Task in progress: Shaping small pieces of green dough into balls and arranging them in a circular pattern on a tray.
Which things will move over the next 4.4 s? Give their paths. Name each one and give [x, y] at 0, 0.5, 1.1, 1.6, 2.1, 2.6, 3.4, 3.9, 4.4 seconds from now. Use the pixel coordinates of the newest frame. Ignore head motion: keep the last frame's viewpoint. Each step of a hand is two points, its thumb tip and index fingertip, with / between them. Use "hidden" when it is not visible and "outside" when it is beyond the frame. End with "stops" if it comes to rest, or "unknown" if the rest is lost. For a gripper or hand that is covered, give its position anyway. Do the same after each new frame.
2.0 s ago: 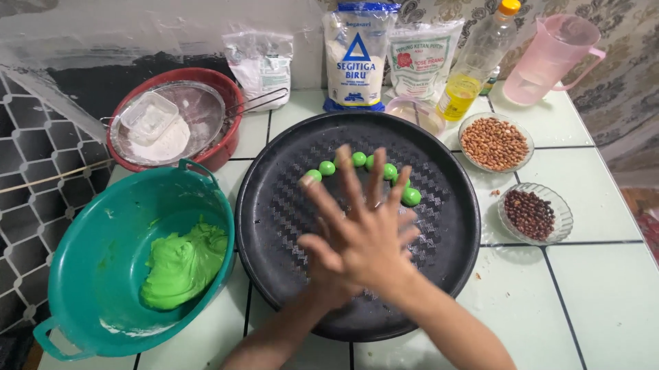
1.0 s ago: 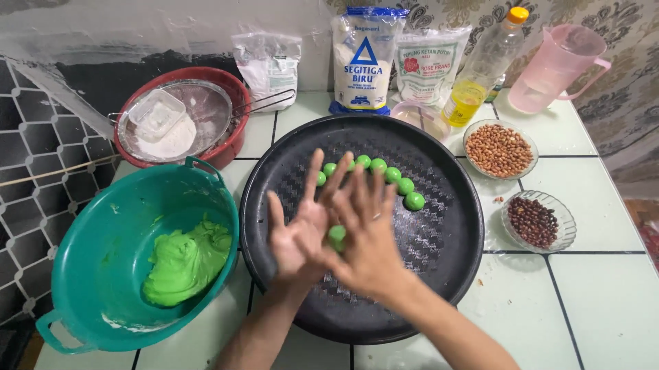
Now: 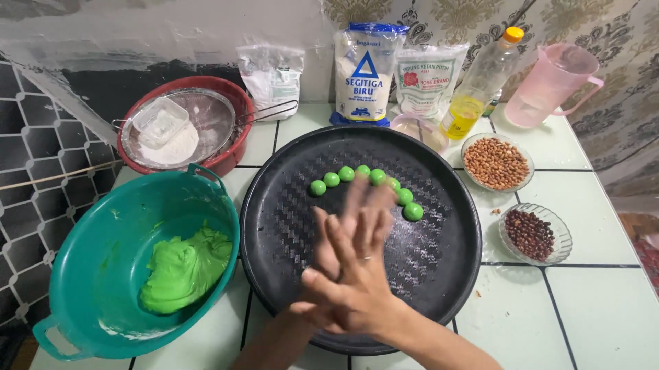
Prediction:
green dough ball: hidden hidden [348, 245] [340, 252] [333, 259] [334, 256] [335, 251] [344, 246] [348, 262]
left hand: [301, 205]/[347, 167] [327, 227]/[373, 204] [271, 208]/[334, 174] [276, 199]/[333, 163] [298, 208]/[349, 173] [271, 209]/[335, 175] [308, 205]/[357, 181] [290, 207]/[348, 177] [306, 227]/[350, 179]
right hand: [306, 310]/[314, 260] [316, 283]/[327, 218] [323, 257]/[341, 200] [286, 286]/[286, 236] [276, 313]/[275, 255] [293, 289]/[296, 237] [302, 299]/[301, 239] [445, 204]/[428, 170] [354, 266]/[363, 203]

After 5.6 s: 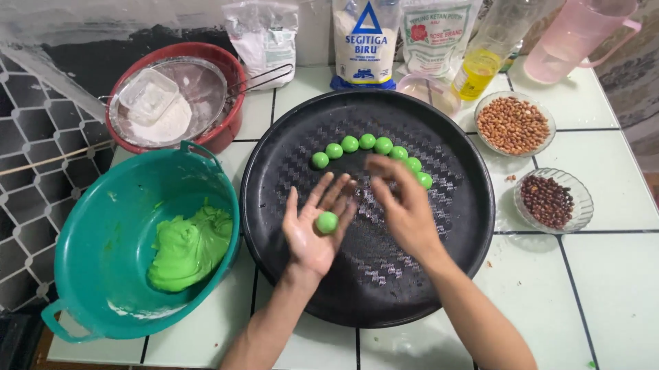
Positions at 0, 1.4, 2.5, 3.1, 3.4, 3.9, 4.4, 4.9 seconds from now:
green dough ball: [326, 222] [307, 178] [306, 171] stops
left hand: [292, 189]/[329, 174] [205, 165]/[225, 145] [212, 157]/[228, 140] [217, 156]/[232, 141] [223, 155]/[238, 139] [223, 155]/[238, 139] [248, 153]/[255, 143] [356, 192]/[358, 196]
right hand: [370, 183]/[364, 155] [314, 180]/[304, 172] [334, 184]/[319, 158] [312, 204]/[308, 177] [310, 179]/[304, 155] [308, 182]/[304, 161] [365, 186]/[363, 190] [376, 191]/[371, 194]

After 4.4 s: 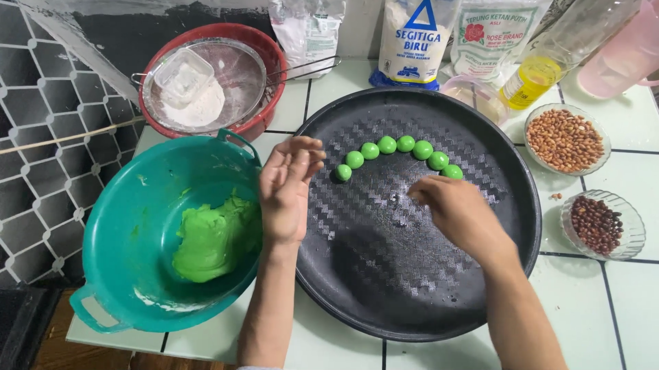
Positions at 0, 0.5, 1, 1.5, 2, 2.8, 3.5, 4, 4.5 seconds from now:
left hand: [305, 152]/[310, 142] [409, 203]/[410, 207] [427, 218]/[422, 193] [481, 110]/[472, 109] [516, 94]/[507, 99] [235, 233]/[241, 227] [230, 236]/[233, 233] [244, 249]/[242, 223] [230, 237]/[238, 221]
right hand: [416, 196]/[412, 200] [433, 205]/[428, 208] [506, 217]/[493, 174] [614, 233]/[621, 176] [609, 224]/[627, 173] [332, 258]/[313, 247] [260, 259]/[248, 238] [263, 259]/[250, 236] [264, 258]/[252, 235]

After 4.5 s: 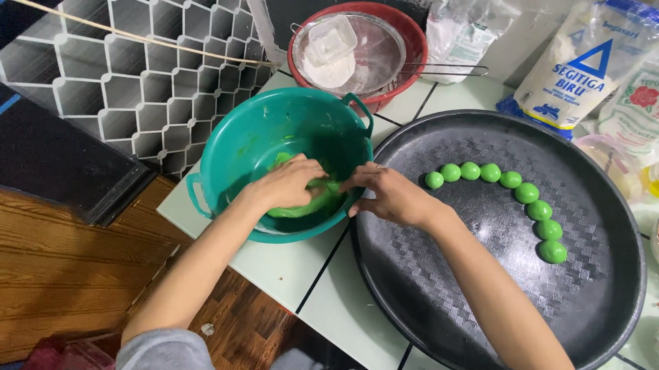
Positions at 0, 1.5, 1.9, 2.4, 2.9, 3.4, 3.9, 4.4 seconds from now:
small piece of green dough: hidden hidden [308, 166] [336, 144] [520, 235] [504, 244] [429, 221] [375, 190]
left hand: [313, 189]/[324, 179] [291, 186]/[291, 176] [317, 169]/[318, 170] [277, 132]/[330, 109] [517, 257]/[523, 175] [495, 239]/[516, 191] [389, 183]/[441, 181] [410, 268]/[409, 253]
right hand: [345, 215]/[342, 192] [344, 223]/[347, 203] [344, 221]/[342, 200] [378, 188]/[380, 150] [573, 251]/[552, 187] [530, 261]/[555, 198] [436, 225]/[431, 206] [391, 196]/[372, 173]

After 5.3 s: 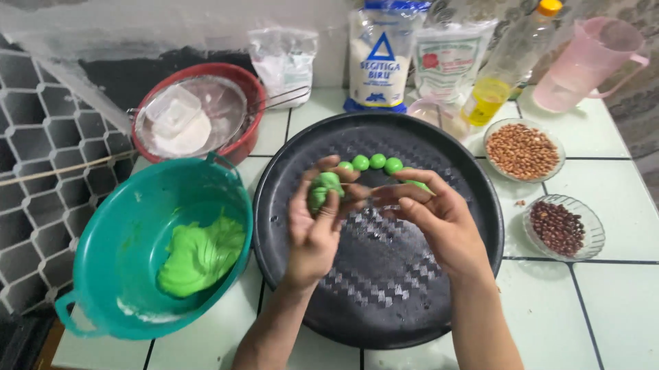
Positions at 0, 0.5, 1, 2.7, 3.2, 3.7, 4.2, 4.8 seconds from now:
small piece of green dough: [324, 190] [318, 204] [354, 208] [376, 255] [360, 234] [356, 213] [354, 200] [377, 195]
left hand: [334, 191]/[338, 168] [305, 165]/[327, 203] [330, 171]/[349, 142] [344, 271]/[360, 182] [331, 209]/[346, 123] [379, 187]/[364, 143] [342, 166]/[347, 150] [384, 201]/[391, 179]
right hand: [402, 201]/[395, 171] [388, 193]/[380, 174] [352, 221]/[347, 181] [391, 198]/[386, 162] [389, 289]/[395, 209] [463, 237]/[430, 158] [354, 218]/[368, 176] [389, 202]/[400, 167]

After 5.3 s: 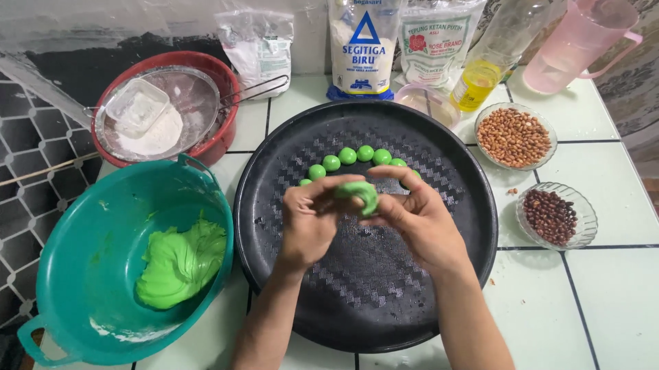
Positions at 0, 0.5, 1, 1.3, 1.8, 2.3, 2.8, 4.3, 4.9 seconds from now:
small piece of green dough: [359, 195] [367, 192] [370, 171] [349, 173] [339, 182] [304, 194] hidden [393, 283] [389, 271]
left hand: [366, 201]/[365, 176] [383, 205]/[377, 176] [382, 201]/[363, 149] [359, 184]/[356, 156] [330, 174]/[358, 181] [284, 161]/[311, 196] [297, 170]/[321, 212] [364, 355]/[379, 216] [398, 300]/[374, 179]
right hand: [376, 204]/[376, 170] [379, 203]/[396, 167] [389, 192]/[391, 169] [410, 186]/[407, 170] [380, 194]/[375, 175] [376, 196]/[375, 173] [381, 200]/[373, 176] [436, 231]/[428, 147] [420, 253]/[418, 177]

